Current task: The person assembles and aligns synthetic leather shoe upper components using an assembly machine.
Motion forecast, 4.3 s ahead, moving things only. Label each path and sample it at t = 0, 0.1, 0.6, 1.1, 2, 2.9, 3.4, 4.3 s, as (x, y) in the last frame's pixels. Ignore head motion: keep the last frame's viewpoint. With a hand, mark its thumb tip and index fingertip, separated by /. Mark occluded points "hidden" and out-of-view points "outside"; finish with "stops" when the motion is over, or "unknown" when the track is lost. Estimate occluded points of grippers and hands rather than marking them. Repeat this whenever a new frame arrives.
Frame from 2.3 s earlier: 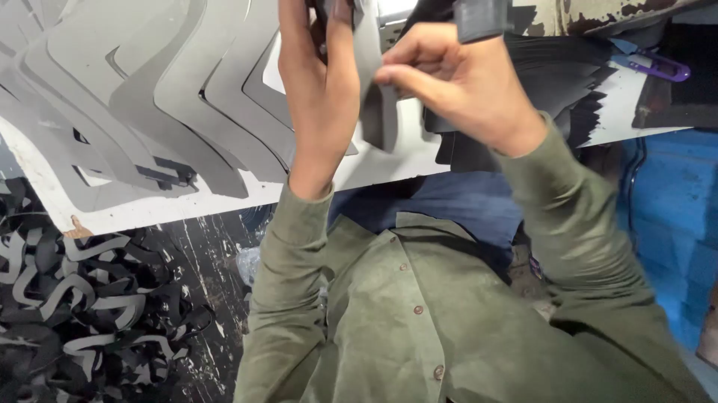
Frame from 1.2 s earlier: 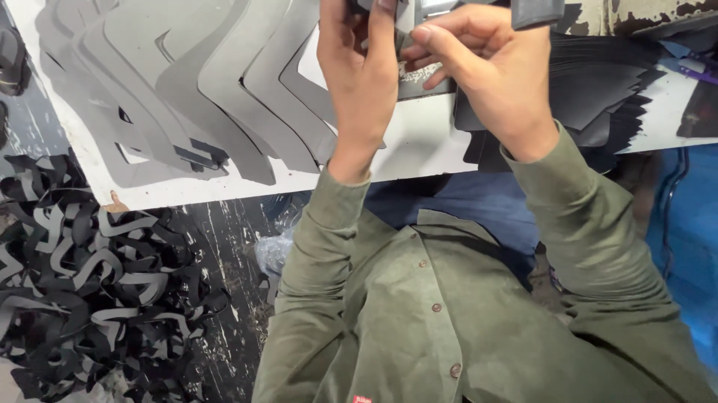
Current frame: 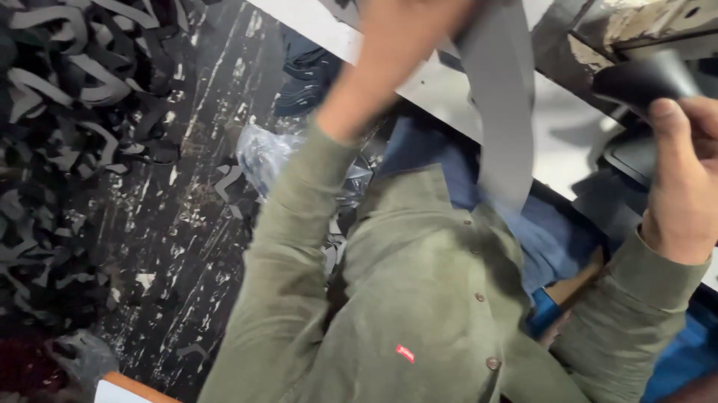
gray curved leather piece: hidden (544, 109) (528, 181) (525, 148) (641, 107) (714, 35) (682, 20) hidden
black leather piece: (645, 81) (611, 90) hidden hidden hidden hidden hidden hidden
right hand: (662, 121)/(658, 120) (626, 112)/(626, 109) (541, 197)/(533, 185) (525, 157)/(518, 155) (684, 101)/(674, 92) outside/(712, 59) (695, 61)/(673, 60) outside

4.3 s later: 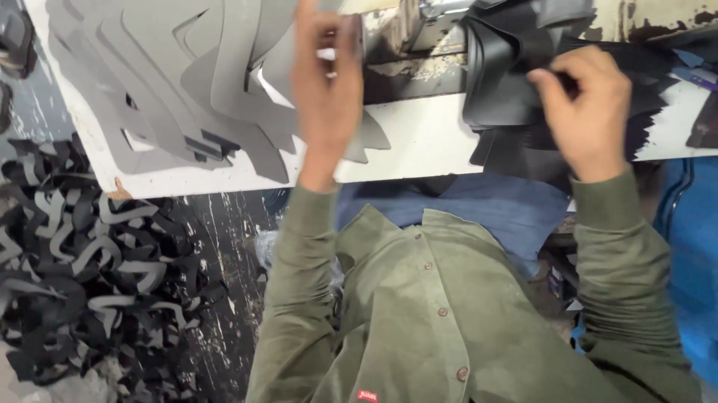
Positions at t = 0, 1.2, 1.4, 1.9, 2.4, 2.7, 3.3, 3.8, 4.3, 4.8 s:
gray curved leather piece: (229, 98) (405, 178) (394, 176) (375, 152) (403, 118) (409, 71) (449, 43) (409, 54) (420, 23) hidden
black leather piece: (518, 62) (392, 51) (411, 48) hidden hidden hidden hidden hidden hidden hidden
left hand: (346, 28)/(332, 12) (396, 79)/(416, 52) (416, 67)/(417, 29) (399, 10)/(397, 0) (406, 11)/outside (420, 75)/(398, 33) outside (398, 42)/(392, 11) (404, 12)/outside (374, 13)/outside
right hand: (538, 75)/(557, 77) (428, 190)/(419, 183) (410, 177)/(407, 173) (392, 151)/(389, 147) (427, 106)/(421, 98) (442, 60)/(446, 52) (463, 42)/(469, 38) (429, 66)/(421, 67) (445, 25)/(435, 28) (537, 79)/(554, 79)

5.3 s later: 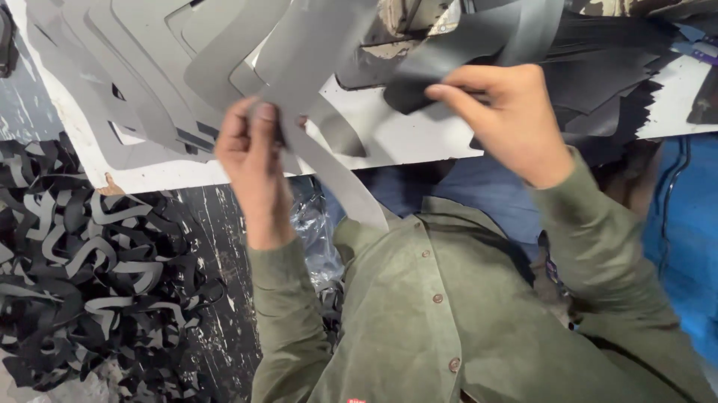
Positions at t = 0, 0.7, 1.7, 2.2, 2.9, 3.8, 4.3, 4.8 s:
gray curved leather piece: (286, 112) (397, 170) (392, 135) (397, 71) (405, 41) outside hidden hidden
black leather piece: hidden hidden hidden hidden hidden hidden (492, 56) (496, 36)
left hand: (272, 106)/(273, 93) (401, 69)/(419, 41) (409, 18)/outside (414, 76)/(393, 37) outside outside outside outside
right hand: (437, 96)/(439, 91) (418, 185)/(412, 177) (415, 121)/(407, 120) (435, 49)/(438, 46) (426, 54)/(420, 53) (435, 9)/(430, 10) (483, 86)/(524, 64) (512, 68)/(531, 72)

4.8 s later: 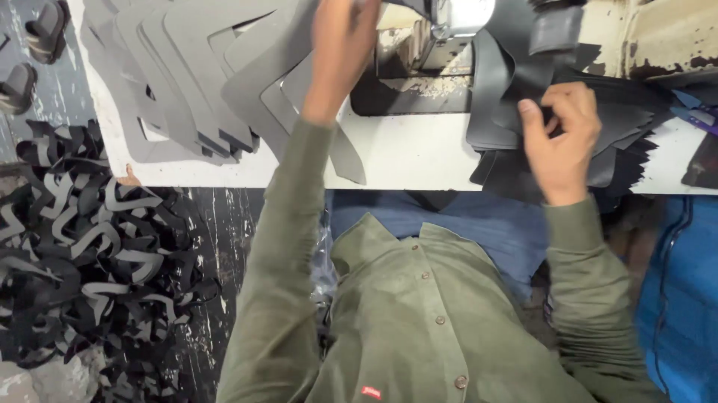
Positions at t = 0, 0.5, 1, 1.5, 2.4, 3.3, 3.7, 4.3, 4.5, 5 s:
gray curved leather piece: (243, 94) (257, 96) (389, 172) (384, 187) (409, 148) (450, 68) (420, 78) (431, 48) (441, 36) hidden
gray curved leather piece: (294, 90) (294, 90) (294, 90) (294, 90) (294, 90) (294, 90) (294, 90) (294, 90) (294, 90) (332, 81)
black leather piece: (514, 78) (480, 111) hidden hidden hidden hidden hidden hidden hidden hidden
left hand: (360, 18)/outside (255, 99)/(248, 86) (368, 115)/(392, 105) (426, 84)/(428, 53) (435, 48)/(425, 23) (416, 29)/(410, 11) (416, 44)/(406, 17) (426, 46)/(418, 19) (430, 19)/(424, 11) (337, 76)/(313, 52)
right hand: (526, 108)/(543, 113) (494, 125)/(488, 122) (413, 179)/(407, 172) (397, 189)/(397, 189) (435, 138)/(429, 133) (479, 71)/(480, 60) (440, 78)/(435, 79) (454, 52)/(444, 57) (459, 56)/(449, 55) (520, 110)/(537, 113)

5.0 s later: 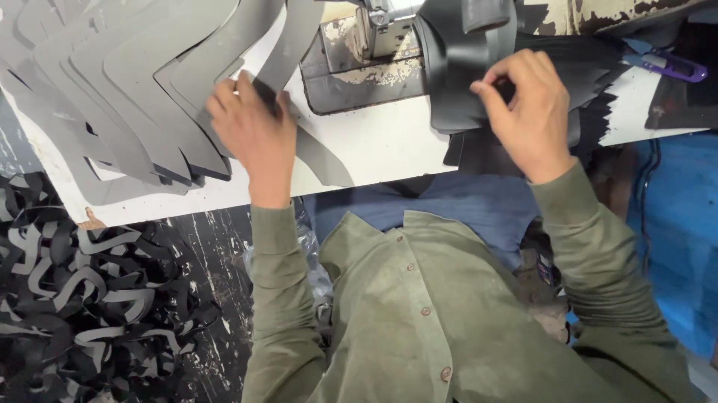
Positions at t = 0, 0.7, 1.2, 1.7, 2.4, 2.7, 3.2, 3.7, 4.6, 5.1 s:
gray curved leather piece: (269, 90) (322, 139) (371, 201) (340, 179) (373, 134) (372, 87) (392, 56) (369, 65) hidden hidden
gray curved leather piece: (191, 78) (191, 78) (191, 78) (191, 78) (191, 78) (191, 78) (191, 78) (191, 78) (191, 78) (242, 102)
left hand: (281, 80)/(247, 60) (320, 143)/(325, 130) (366, 87)/(380, 59) (365, 49)/(355, 13) (369, 50)/(343, 17) (383, 98)/(356, 63) (347, 23)/(342, 10) (354, 34)/(338, 5) outside/(346, 15) (238, 115)/(212, 90)
right hand: (477, 82)/(494, 81) (348, 145)/(342, 134) (393, 198)/(394, 197) (363, 180)/(362, 174) (392, 121)/(393, 114) (403, 72)/(411, 64) (417, 54)/(420, 50) (385, 76)/(375, 75) (445, 82)/(466, 58) (473, 91)/(472, 88)

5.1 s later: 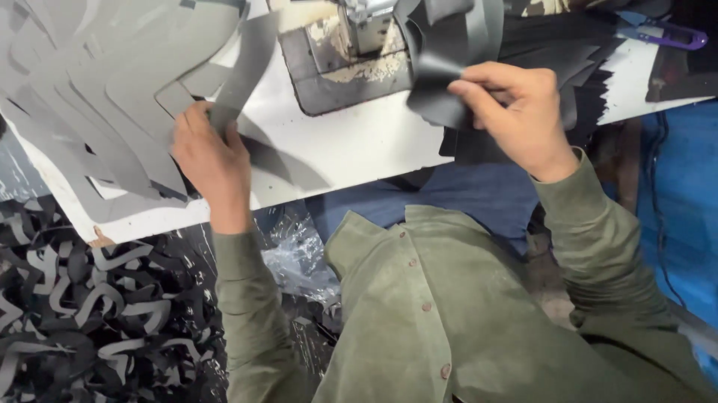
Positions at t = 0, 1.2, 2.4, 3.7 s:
gray curved leather piece: (227, 110) (330, 189) (343, 104) (326, 58)
left hand: (227, 123)/(197, 100) (344, 69)/(339, 40) (360, 98)/(331, 63) (331, 69)/(316, 36)
right hand: (461, 83)/(460, 80) (358, 185)/(362, 183) (384, 88)/(390, 81) (363, 65)/(359, 72)

